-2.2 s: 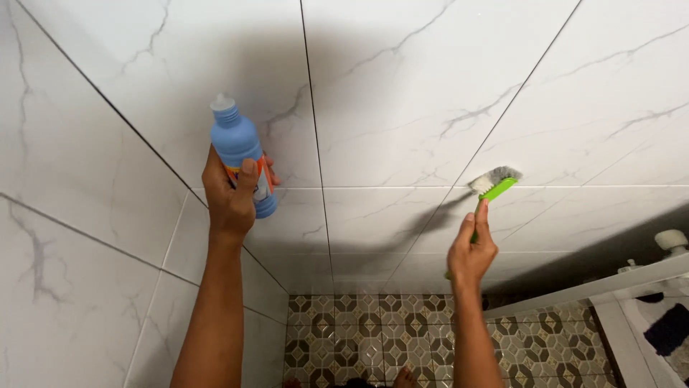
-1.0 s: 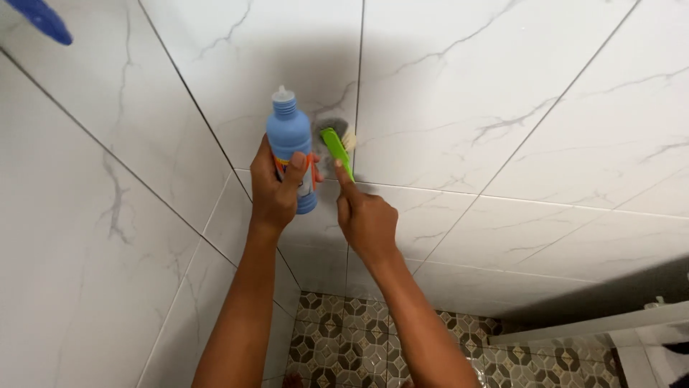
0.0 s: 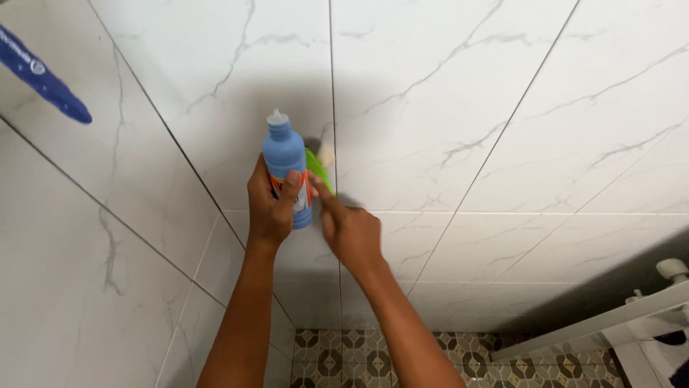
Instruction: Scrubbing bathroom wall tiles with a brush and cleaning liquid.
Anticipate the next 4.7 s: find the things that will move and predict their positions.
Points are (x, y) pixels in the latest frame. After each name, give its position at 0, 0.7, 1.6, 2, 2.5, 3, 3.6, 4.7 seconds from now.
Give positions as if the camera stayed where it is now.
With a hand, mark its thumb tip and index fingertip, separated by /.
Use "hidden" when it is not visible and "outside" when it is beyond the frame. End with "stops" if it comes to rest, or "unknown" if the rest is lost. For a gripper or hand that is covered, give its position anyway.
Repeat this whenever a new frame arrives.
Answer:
blue cleaning liquid bottle: (287, 172) (297, 171) (327, 128) (449, 28) (445, 9) (299, 27) outside outside
green scrub brush: (327, 188) (404, 173) (475, 168) (520, 109) (465, 144) (507, 28) (545, 26) (474, 147)
left hand: (296, 169)/(295, 154) (306, 169)/(304, 151) (357, 132)/(330, 109) (450, 87)/outside (426, 60)/outside (346, 33)/(300, 17) outside (311, 0)/outside
right hand: (332, 207)/(322, 179) (399, 191)/(400, 174) (470, 187)/(474, 164) (510, 144)/(514, 112) (459, 181)/(459, 145) (490, 79)/(496, 32) (519, 81)/(531, 34) (484, 171)/(474, 138)

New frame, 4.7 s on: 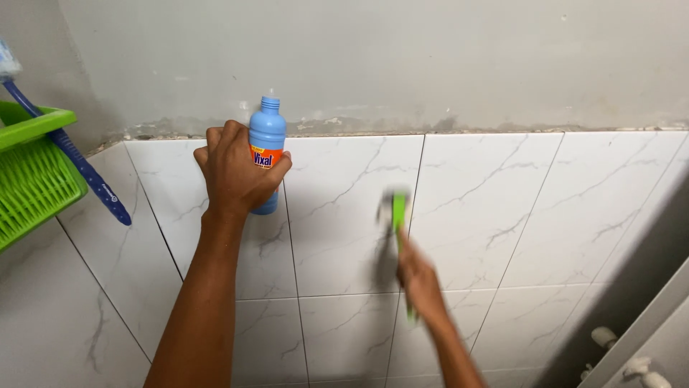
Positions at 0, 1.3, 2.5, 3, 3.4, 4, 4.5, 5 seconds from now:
blue cleaning liquid bottle: (266, 154) (265, 158) (245, 164) (223, 167) (225, 161) stops
green scrub brush: (401, 234) (385, 214) (308, 216) (299, 235) (293, 176) (293, 176) (294, 164) (442, 166)
left hand: (284, 161)/(258, 144) (285, 162)/(255, 146) (264, 170)/(247, 150) (241, 168)/(221, 149) (245, 163)/(222, 153) stops
right hand: (408, 249)/(401, 228) (383, 230)/(386, 205) (308, 238)/(309, 206) (297, 258)/(299, 223) (290, 209)/(291, 175) (292, 209)/(293, 172) (295, 197)/(295, 161) (429, 186)/(437, 163)

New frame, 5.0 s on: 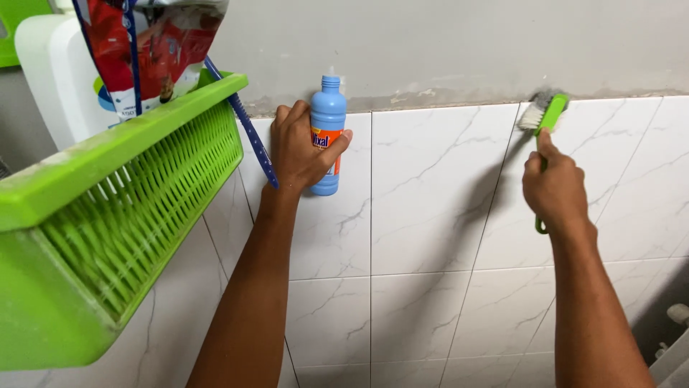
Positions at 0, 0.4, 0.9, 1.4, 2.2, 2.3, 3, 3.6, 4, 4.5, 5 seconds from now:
blue cleaning liquid bottle: (327, 134) (332, 130) (336, 135) stops
green scrub brush: (544, 138) (398, 146) (549, 147) (393, 165) (388, 185) (386, 216) (386, 215) (397, 220) (432, 126) (425, 157) (392, 214)
right hand: (530, 159)/(535, 136) (403, 174)/(402, 140) (534, 169)/(536, 137) (395, 198)/(394, 159) (382, 217)/(389, 176) (381, 240)/(387, 201) (383, 243)/(384, 208) (393, 242)/(395, 207) (426, 159)/(429, 122) (421, 188)/(422, 154) (394, 232)/(389, 200)

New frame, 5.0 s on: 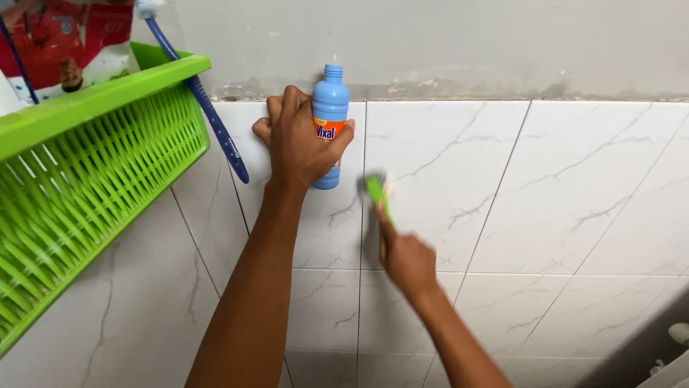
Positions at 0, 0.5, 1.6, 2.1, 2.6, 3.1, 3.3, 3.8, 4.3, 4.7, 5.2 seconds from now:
green scrub brush: (382, 210) (375, 206) (380, 135) (379, 144) (375, 194) (376, 186) (373, 198) (369, 224) (397, 130) (383, 234) (406, 190)
right hand: (383, 229)/(380, 195) (374, 224)/(374, 190) (375, 171)/(377, 130) (376, 179)/(378, 138) (374, 219)/(373, 184) (375, 215)/(374, 179) (371, 225)/(373, 188) (364, 251)/(371, 218) (389, 164)/(392, 127) (381, 255)/(385, 225) (415, 211)/(399, 185)

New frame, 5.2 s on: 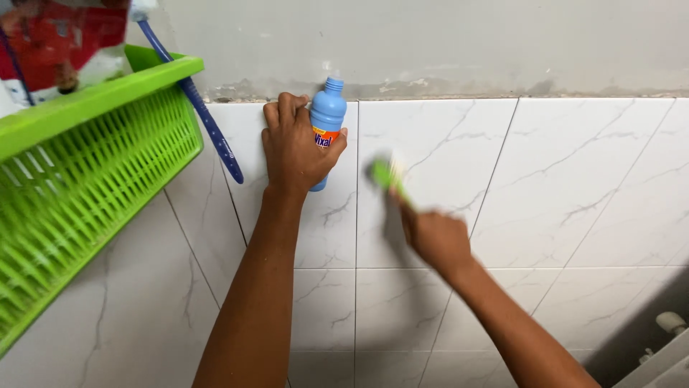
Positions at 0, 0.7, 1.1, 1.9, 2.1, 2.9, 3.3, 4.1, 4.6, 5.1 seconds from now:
green scrub brush: (401, 193) (428, 196) (496, 116) (487, 141) (461, 235) (484, 226) (489, 143) (378, 126) (484, 137) (445, 137)
left hand: (341, 136)/(310, 116) (340, 129)/(310, 115) (340, 126)/(302, 99) (344, 132)/(312, 122) (344, 132)/(311, 125) (346, 127)/(312, 117) (345, 130)/(313, 120) (343, 134)/(311, 112) (343, 140)/(315, 122) (340, 134)/(315, 121)
right hand: (409, 214)/(393, 188) (447, 211)/(427, 191) (504, 153)/(487, 131) (506, 170)/(484, 145) (485, 240)/(453, 227) (502, 239)/(474, 221) (498, 171)/(484, 145) (388, 162)/(379, 126) (466, 156)/(471, 144) (443, 171)/(443, 155)

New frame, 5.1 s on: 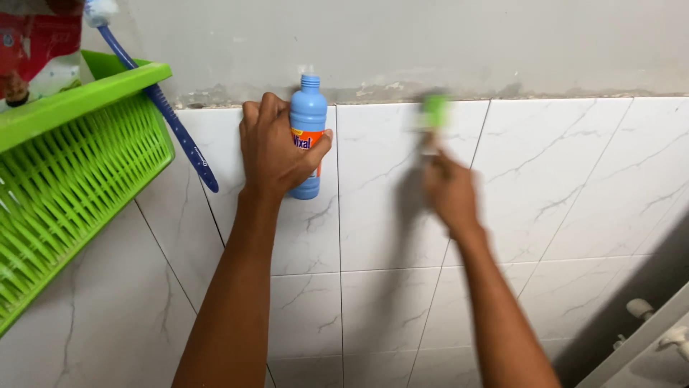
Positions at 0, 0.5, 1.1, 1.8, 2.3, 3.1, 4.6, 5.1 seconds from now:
blue cleaning liquid bottle: (307, 136) (307, 131) (313, 133) (308, 138) (313, 136) (315, 139) (290, 143) (287, 144)
green scrub brush: (433, 137) (357, 164) (488, 145) (538, 148) (349, 173) (357, 177) (366, 180) (523, 156)
left hand: (328, 138)/(302, 125) (328, 134)/(302, 125) (334, 134)/(309, 122) (331, 139)/(305, 129) (336, 138)/(308, 121) (334, 143)/(305, 115) (308, 142)/(295, 110) (303, 141)/(291, 110)
right hand: (432, 171)/(432, 155) (376, 193)/(366, 157) (477, 162)/(482, 143) (522, 161)/(529, 139) (368, 203)/(349, 167) (368, 203)/(364, 176) (377, 208)/(372, 174) (501, 168)/(506, 149)

